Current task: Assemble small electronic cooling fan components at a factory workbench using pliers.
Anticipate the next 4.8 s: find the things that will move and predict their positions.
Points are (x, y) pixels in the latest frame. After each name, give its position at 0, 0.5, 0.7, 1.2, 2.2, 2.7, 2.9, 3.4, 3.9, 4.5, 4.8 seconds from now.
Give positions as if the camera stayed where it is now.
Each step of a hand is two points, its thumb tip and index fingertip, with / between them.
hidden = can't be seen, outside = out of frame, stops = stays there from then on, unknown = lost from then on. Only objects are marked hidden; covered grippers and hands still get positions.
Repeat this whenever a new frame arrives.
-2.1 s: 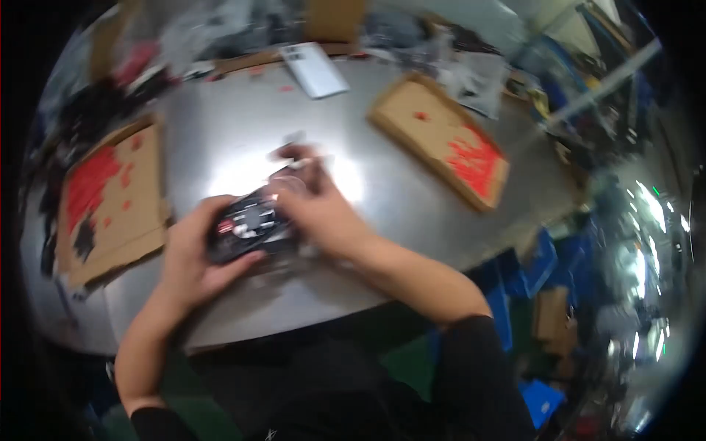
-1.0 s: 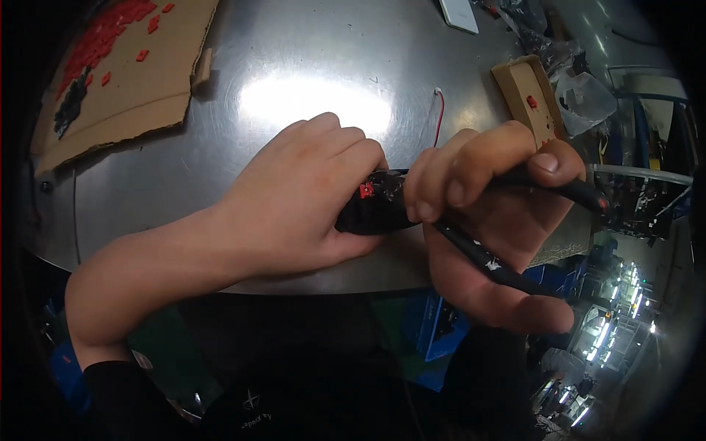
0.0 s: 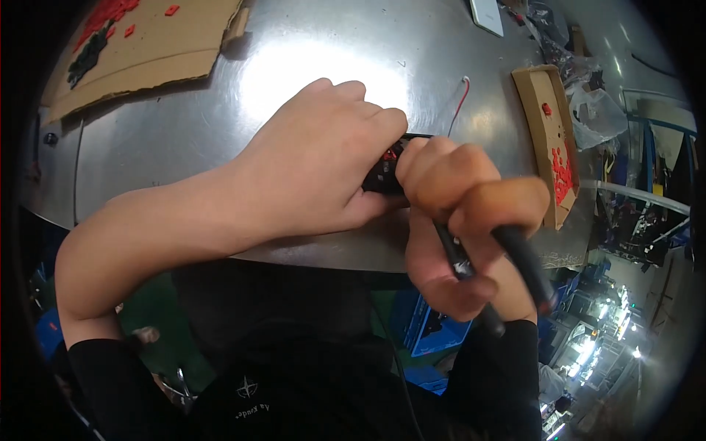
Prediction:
black oval fan housing with red switch and wire: (390, 165) (402, 165) (401, 164) (433, 169) (389, 149) (405, 159) (409, 160) (405, 161) (398, 156) stops
black-handled cutting pliers: (469, 232) (510, 189) (500, 185) (524, 221) (475, 205) (497, 182) (512, 179) (503, 182) (493, 157) (489, 177) (477, 186)
left hand: (381, 187)/(374, 149) (385, 188)/(376, 147) (387, 186)/(378, 145) (406, 181)/(403, 157) (383, 172)/(358, 145) (390, 185)/(368, 143) (390, 186)/(375, 141) (386, 178)/(377, 136) (392, 176)/(382, 133) (400, 170)/(374, 140) (400, 173)/(371, 140)
right hand: (474, 337)/(466, 214) (575, 298)/(541, 165) (575, 291)/(524, 163) (531, 256)/(506, 172) (454, 205)/(459, 172) (528, 241)/(517, 163) (565, 244)/(533, 156) (579, 240)/(511, 159) (574, 177)/(507, 134) (570, 202)/(498, 146) (519, 217)/(480, 156)

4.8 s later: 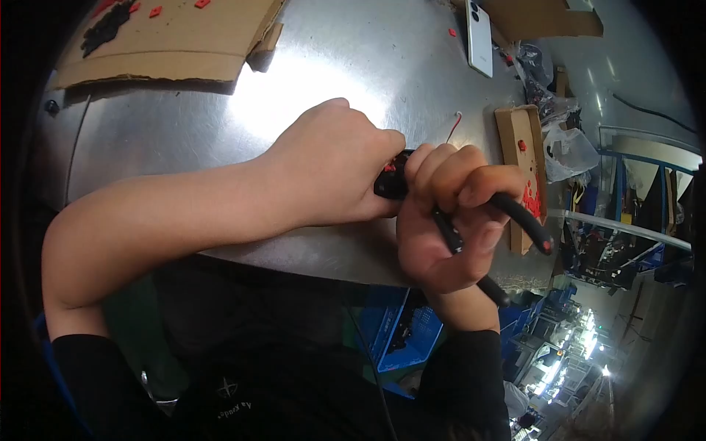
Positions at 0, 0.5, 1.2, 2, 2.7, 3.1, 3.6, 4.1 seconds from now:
black-handled cutting pliers: (469, 215) (493, 225) (470, 204) (449, 108) (439, 105) (442, 101) (413, 101) (427, 82)
black oval fan housing with red wire: hidden hidden hidden hidden hidden hidden (387, 5) (420, 96)
left hand: (393, 196)/(370, 165) (384, 205)/(386, 164) (380, 198)/(373, 159) unknown
right hand: (500, 239)/(471, 192) (542, 277)/(519, 207) (516, 224)/(483, 179) (501, 102)/(480, 91) (486, 96)/(463, 81) (494, 96)/(471, 74) (386, 126)/(449, 64) (401, 129)/(437, 78)

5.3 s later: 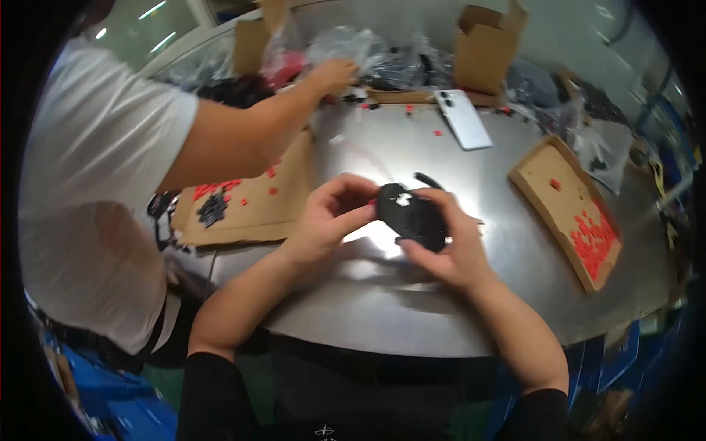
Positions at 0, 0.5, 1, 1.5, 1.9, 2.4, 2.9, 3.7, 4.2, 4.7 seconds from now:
black oval fan housing with red wire: (411, 217) (418, 198) (431, 213) (416, 218) (407, 220) (402, 226) (405, 226) (404, 234) (381, 232) (381, 236)
small red push switch: (372, 206) (344, 187) (201, 119) (226, 116) (226, 119) (232, 122) (239, 124) (252, 126) (245, 130) (248, 131)
left hand: (372, 214)/(374, 192) (349, 189)/(359, 182) (198, 122)/(194, 118) (218, 128)/(215, 114) (220, 130)/(219, 118) (225, 131)/(227, 118) (228, 129)/(232, 119) (242, 132)/(244, 124) (236, 138)/(246, 124) (241, 139)/(250, 124)
right hand: (403, 249)/(413, 195) (418, 224)/(426, 184) (421, 227)/(423, 191) (410, 241)/(413, 200) (407, 241)/(409, 200) (400, 248)/(405, 206) (399, 250)/(404, 208) (399, 258)/(402, 215) (378, 259)/(384, 214) (378, 262)/(383, 217)

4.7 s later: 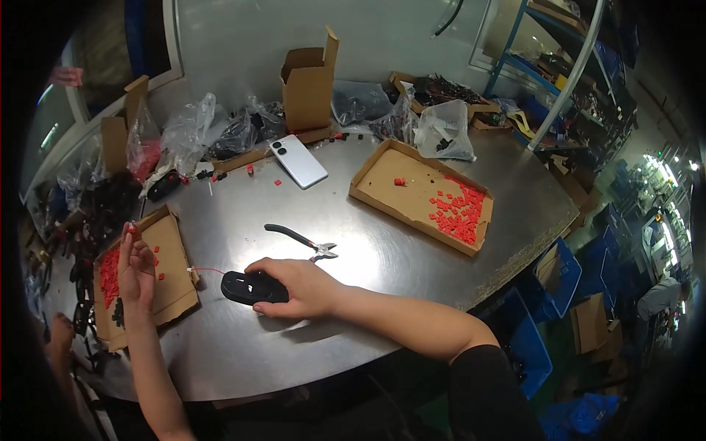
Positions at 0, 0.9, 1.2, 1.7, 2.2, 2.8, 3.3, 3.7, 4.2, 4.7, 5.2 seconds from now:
black oval fan housing with red wire: (255, 289) (270, 304) (264, 311) stops
clear plastic bag of dark parts: (397, 119) (397, 119) (399, 121) (401, 123) (411, 120) (363, 142) (364, 134) (406, 125) (443, 134) hidden hidden
left hand: (126, 239)/(130, 223) (255, 325)/(257, 322) (305, 366)/(318, 363) (300, 374)/(309, 360) (305, 367)/(322, 358) (301, 363)/(321, 355) (298, 359)/(320, 350) (302, 356)/(325, 345) (294, 355)/(302, 343) (318, 330)/(305, 331) (310, 311)/(297, 324)
right hand: (260, 311)/(250, 272) (267, 308)/(250, 280) (370, 140)/(370, 126) (407, 136)/(411, 117) (422, 113)/(418, 112) (377, 157)/(365, 139) (369, 137)/(383, 120) (403, 134)/(417, 123) (481, 313)/(483, 299) (383, 402)/(384, 406) (388, 330)/(394, 321)

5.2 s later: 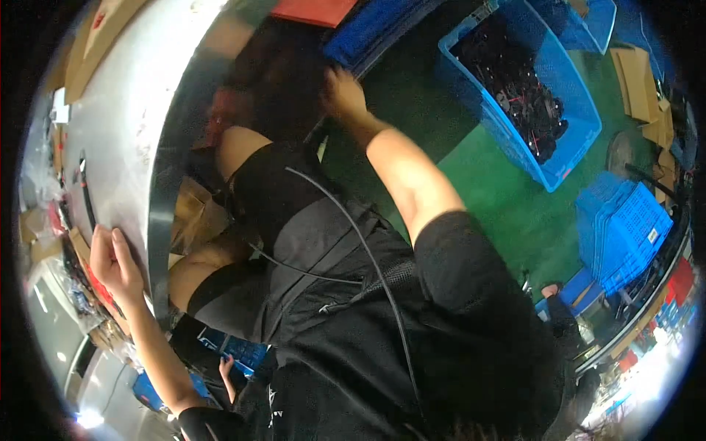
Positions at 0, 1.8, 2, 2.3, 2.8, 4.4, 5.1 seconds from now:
small red push switch: hidden hidden hidden (232, 233) hidden hidden (87, 221)
left hand: (112, 229)/(117, 248) (127, 226)/(136, 219) (209, 259)/(206, 251) (221, 255)/(224, 244) (213, 288)/(214, 278) (83, 232)/(83, 223) (84, 250)/(79, 245)
right hand: (320, 93)/(323, 76) (283, 141)/(280, 125) (271, 174)/(270, 157) (258, 235)/(254, 220) (229, 265)/(235, 260) (150, 82)/(144, 91) (98, 207)/(100, 192)

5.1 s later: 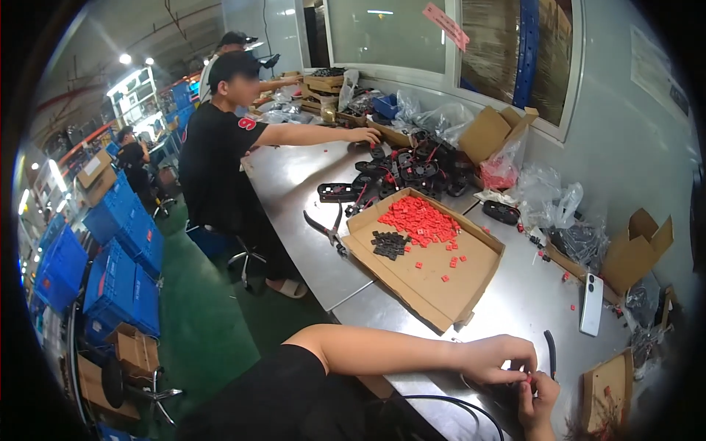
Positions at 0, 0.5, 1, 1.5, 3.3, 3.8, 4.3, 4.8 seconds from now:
black oval fan housing with red wire: (499, 389) (499, 389) (499, 389) (499, 389) (527, 371) (528, 355) (520, 361) (522, 375)
small red push switch: (528, 379) (521, 383) (522, 384) (521, 381) (545, 366) (543, 369) (523, 371) (527, 375)
left hand: (521, 377)/(528, 372) (512, 378)/(524, 366) (517, 378)/(532, 365) (519, 380)/(532, 369) (503, 388)/(535, 357) (522, 330)/(530, 343) (522, 337)/(519, 355) (523, 354)/(512, 383)
right hand: (522, 382)/(526, 383) (515, 387)/(520, 388) (513, 389)/(520, 388) (514, 387)/(522, 388) (543, 368)/(551, 354) (539, 374)/(551, 362) (519, 380)/(530, 367) (516, 383)/(533, 371)

